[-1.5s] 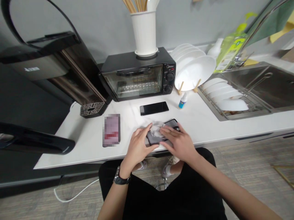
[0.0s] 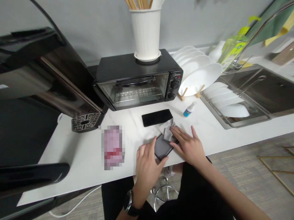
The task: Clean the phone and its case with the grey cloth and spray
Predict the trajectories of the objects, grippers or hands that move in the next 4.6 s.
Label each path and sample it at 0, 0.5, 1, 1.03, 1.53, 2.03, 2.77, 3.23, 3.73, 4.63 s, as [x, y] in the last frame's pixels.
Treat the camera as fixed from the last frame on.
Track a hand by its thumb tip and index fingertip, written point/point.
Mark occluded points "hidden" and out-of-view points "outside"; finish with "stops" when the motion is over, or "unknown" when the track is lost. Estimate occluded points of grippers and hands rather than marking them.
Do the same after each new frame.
grey phone with dark case: [165, 144] [174, 145] [172, 142] [172, 141] [172, 144] [171, 145] [167, 139] [171, 135] [169, 139] [169, 135]
grey cleaning cloth: [169, 130] [167, 143] [160, 150] [162, 146] [175, 135] [174, 135] [214, 128] [161, 157] [175, 140] [157, 155]
left hand: [165, 155]/[155, 136] [166, 158]/[158, 137] [166, 157]/[158, 137] [166, 158]/[158, 137] [168, 158]/[160, 136] [166, 158]/[157, 133] [159, 147]/[160, 141] [160, 155]/[163, 156] [159, 150]/[164, 146] [157, 152]/[161, 152]
right hand: [165, 149]/[164, 134] [166, 166]/[166, 145] [164, 165]/[161, 148] [166, 161]/[163, 145] [168, 158]/[166, 142] [180, 138]/[179, 138] [221, 134]/[204, 127] [157, 172]/[151, 151] [160, 164]/[162, 138] [155, 179]/[152, 148]

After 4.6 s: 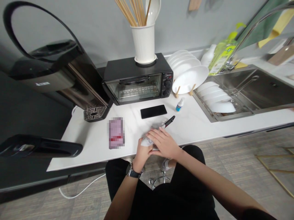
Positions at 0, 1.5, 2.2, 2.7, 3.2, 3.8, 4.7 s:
grey cleaning cloth: [150, 139] [157, 133] [170, 127] [155, 136] [151, 138] [154, 136] [160, 126]
right hand: [147, 155]/[147, 134] [154, 147]/[153, 128] [163, 136]/[165, 122] [156, 149]/[154, 129] [148, 158]/[147, 135] [150, 154]/[150, 132] [156, 141]/[156, 125]

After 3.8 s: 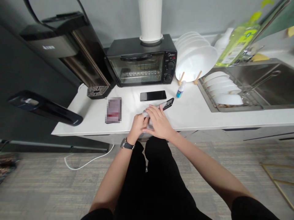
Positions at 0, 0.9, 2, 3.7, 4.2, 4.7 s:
grey phone with dark case: [162, 108] [156, 111] hidden [154, 113] [161, 109] [157, 111]
grey cleaning cloth: [147, 114] [155, 106] [146, 111] [156, 109] [146, 113] [140, 114]
right hand: [141, 130]/[144, 111] [148, 119]/[151, 105] [140, 128]/[141, 111] [156, 101]/[159, 106] [145, 118]/[146, 106] [138, 119]/[137, 109]

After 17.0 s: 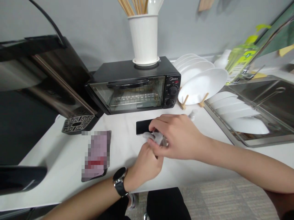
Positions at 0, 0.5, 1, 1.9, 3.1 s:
grey phone with dark case: [158, 150] [161, 155] [163, 154] [165, 153] [161, 158]
grey cleaning cloth: [156, 138] [177, 143] [140, 169] [149, 159] [165, 164]
left hand: [163, 147]/[165, 151] [155, 158]/[158, 152] unknown
right hand: [147, 141]/[152, 137] [175, 136]/[172, 140] [144, 177]/[140, 158] [137, 187]/[132, 163] [147, 189]/[153, 151]

